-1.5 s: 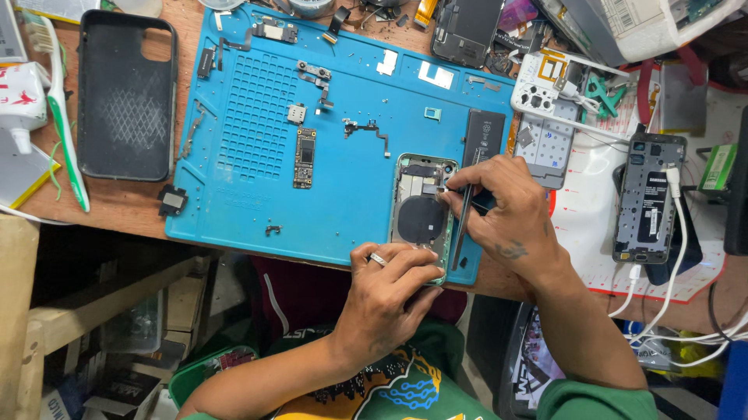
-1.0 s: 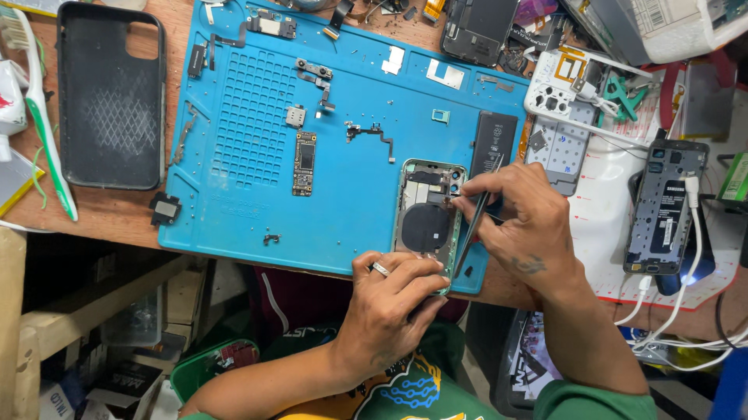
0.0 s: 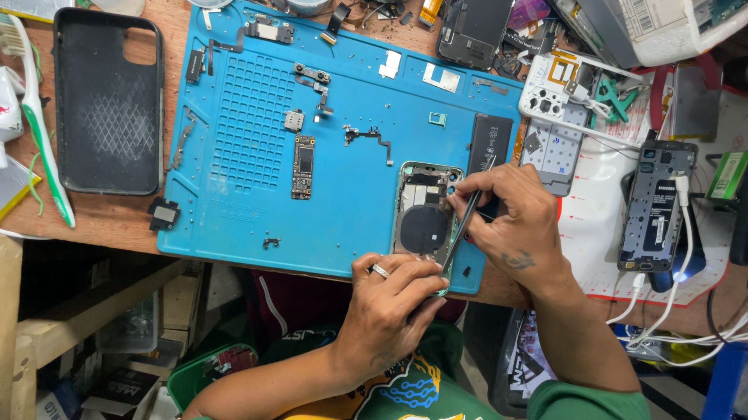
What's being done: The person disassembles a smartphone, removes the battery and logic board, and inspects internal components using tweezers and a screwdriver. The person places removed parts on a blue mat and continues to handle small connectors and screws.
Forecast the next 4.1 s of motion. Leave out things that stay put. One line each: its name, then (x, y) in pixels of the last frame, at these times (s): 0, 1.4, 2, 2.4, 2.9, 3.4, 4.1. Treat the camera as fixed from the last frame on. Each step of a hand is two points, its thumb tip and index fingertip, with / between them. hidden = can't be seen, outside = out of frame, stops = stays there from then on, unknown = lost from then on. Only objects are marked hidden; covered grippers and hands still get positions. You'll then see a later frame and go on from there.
metal tweezers: (460, 231) (569, 241) (560, 260) (632, 349) (537, 322) (544, 303) (554, 276)
left hand: (442, 305)/(443, 286) (443, 307)/(449, 297) (436, 308)/(442, 311) (435, 308)/(440, 312) (422, 312)/(423, 321) (395, 305)/(393, 306) (398, 309)/(394, 312)
right hand: (451, 201)/(463, 187) (522, 184)/(515, 164) (506, 195)/(513, 181) (595, 290)/(618, 272) (506, 279)/(515, 251) (510, 313)/(493, 294) (498, 275)/(517, 260)

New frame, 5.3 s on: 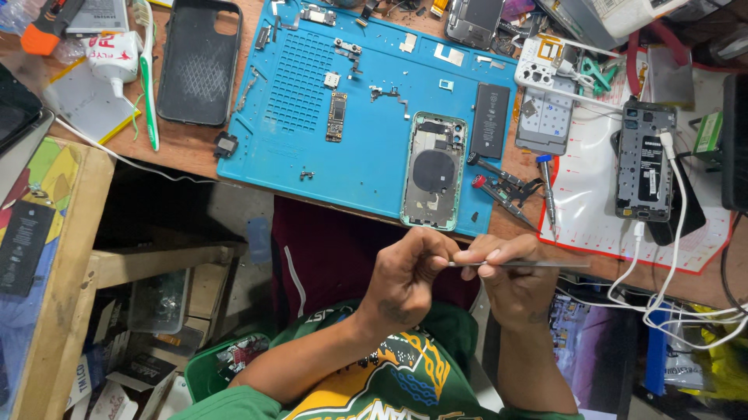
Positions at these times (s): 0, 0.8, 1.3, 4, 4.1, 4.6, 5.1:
metal tweezers: (524, 266) (489, 189) stops
left hand: (443, 254)/(444, 258) (433, 229)/(415, 228) (411, 193)/(394, 216) (411, 192)/(398, 212) (415, 192)/(398, 216) (416, 206)/(401, 234) (416, 208)/(397, 236)
right hand: (487, 271)/(497, 254) (472, 221)/(499, 179) (466, 202)/(481, 179) unknown

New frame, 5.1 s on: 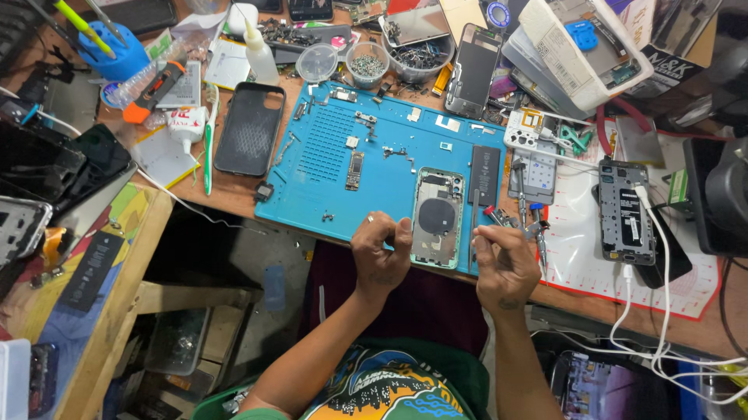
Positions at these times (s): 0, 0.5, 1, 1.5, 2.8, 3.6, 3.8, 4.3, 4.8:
left hand: (408, 220)/(394, 245) (408, 218)/(393, 242) (407, 221)/(393, 244) (407, 219)/(393, 242) (406, 220)/(393, 243) (407, 221)/(393, 244) (406, 222)/(394, 243) (411, 223)/(407, 224) (459, 307)/(462, 276)
right hand: (478, 240)/(482, 230) (469, 236)/(474, 229) (462, 236)/(468, 229) (461, 235)/(468, 227) (461, 235)/(467, 227) (462, 236)/(469, 228) (468, 236)/(479, 224) (474, 243)/(479, 235) (482, 280)/(497, 237)

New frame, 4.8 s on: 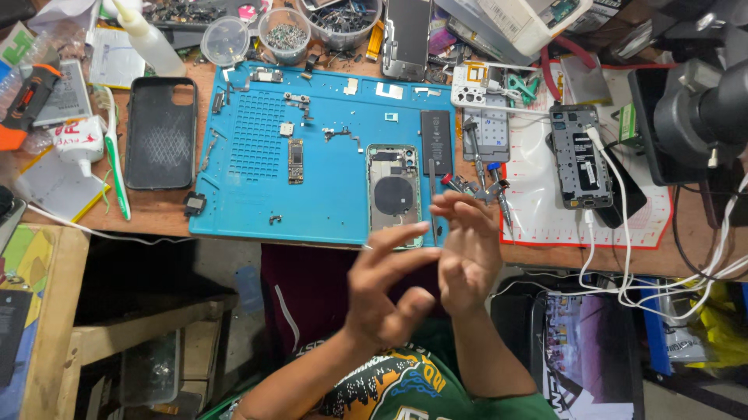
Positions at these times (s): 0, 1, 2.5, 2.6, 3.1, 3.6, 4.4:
phone logic board: (296, 161) (296, 161) (364, 194) (385, 219) (414, 237) (415, 246) (406, 246)
left hand: (427, 296)/(427, 257) (323, 185)/(312, 164) (362, 206)/(351, 194) (382, 231)/(373, 214) (410, 257)/(399, 222) (398, 268)/(389, 233) (388, 267)/(378, 236)
right hand: (447, 260)/(455, 206) (490, 281)/(471, 199) (446, 240)/(448, 215) (439, 238)/(444, 209) (435, 248)/(436, 219) (437, 258)/(438, 227) (429, 257)/(434, 227)

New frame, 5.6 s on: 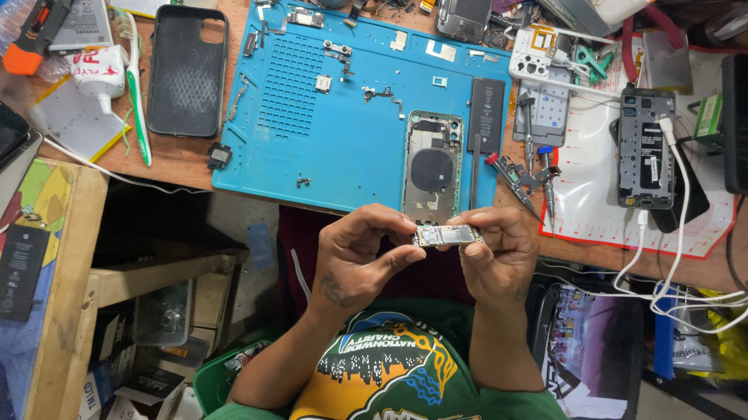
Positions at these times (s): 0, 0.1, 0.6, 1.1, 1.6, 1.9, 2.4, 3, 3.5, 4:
phone logic board: (448, 236) (446, 234) (445, 231) (441, 228) (439, 230) (441, 230) (440, 234) (440, 230) (440, 225) (438, 224)
left hand: (419, 257)/(410, 228) (420, 256)/(410, 226) (420, 257)/(410, 227) (420, 261)/(409, 231) (415, 256)/(405, 228) (411, 247)/(404, 224) (407, 243)/(402, 230) (401, 233)/(400, 224) (405, 223)/(402, 217) (406, 231)/(406, 201)
right hand: (476, 249)/(478, 220) (473, 249)/(477, 218) (471, 241)/(475, 209) (468, 231)/(464, 199) (466, 235)/(465, 204) (468, 242)/(466, 215) (473, 246)/(467, 226) (461, 240)/(468, 228) (457, 243)/(472, 224) (464, 244)/(470, 214)

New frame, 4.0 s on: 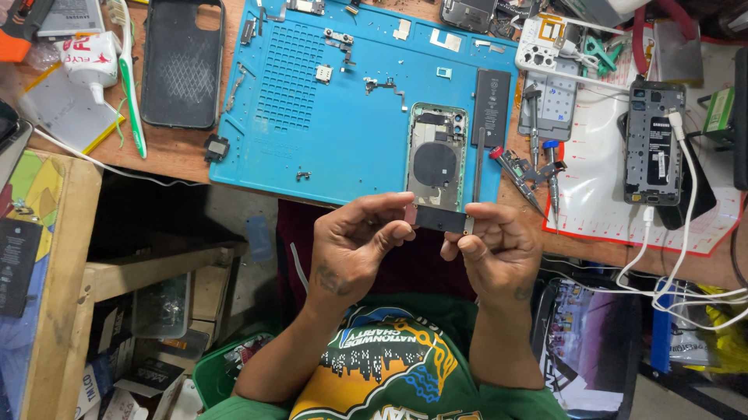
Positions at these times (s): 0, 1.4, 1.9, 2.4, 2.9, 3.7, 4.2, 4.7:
phone logic board: (441, 219) (449, 231) (447, 233) (441, 230) (437, 235) stops
left hand: (408, 227)/(409, 196) (408, 230)/(412, 223) (407, 234)/(411, 224) (411, 217)/(414, 204) (422, 203)/(432, 203) (423, 201)/(435, 195) (428, 203)/(438, 202) (430, 209)/(440, 201)
right hand: (467, 240)/(474, 210) (486, 237)/(480, 228) (484, 241)/(477, 231) (465, 254)/(468, 237) (438, 271)/(458, 249) (436, 271)/(455, 247) (439, 276)/(454, 251) (439, 276)/(455, 252)

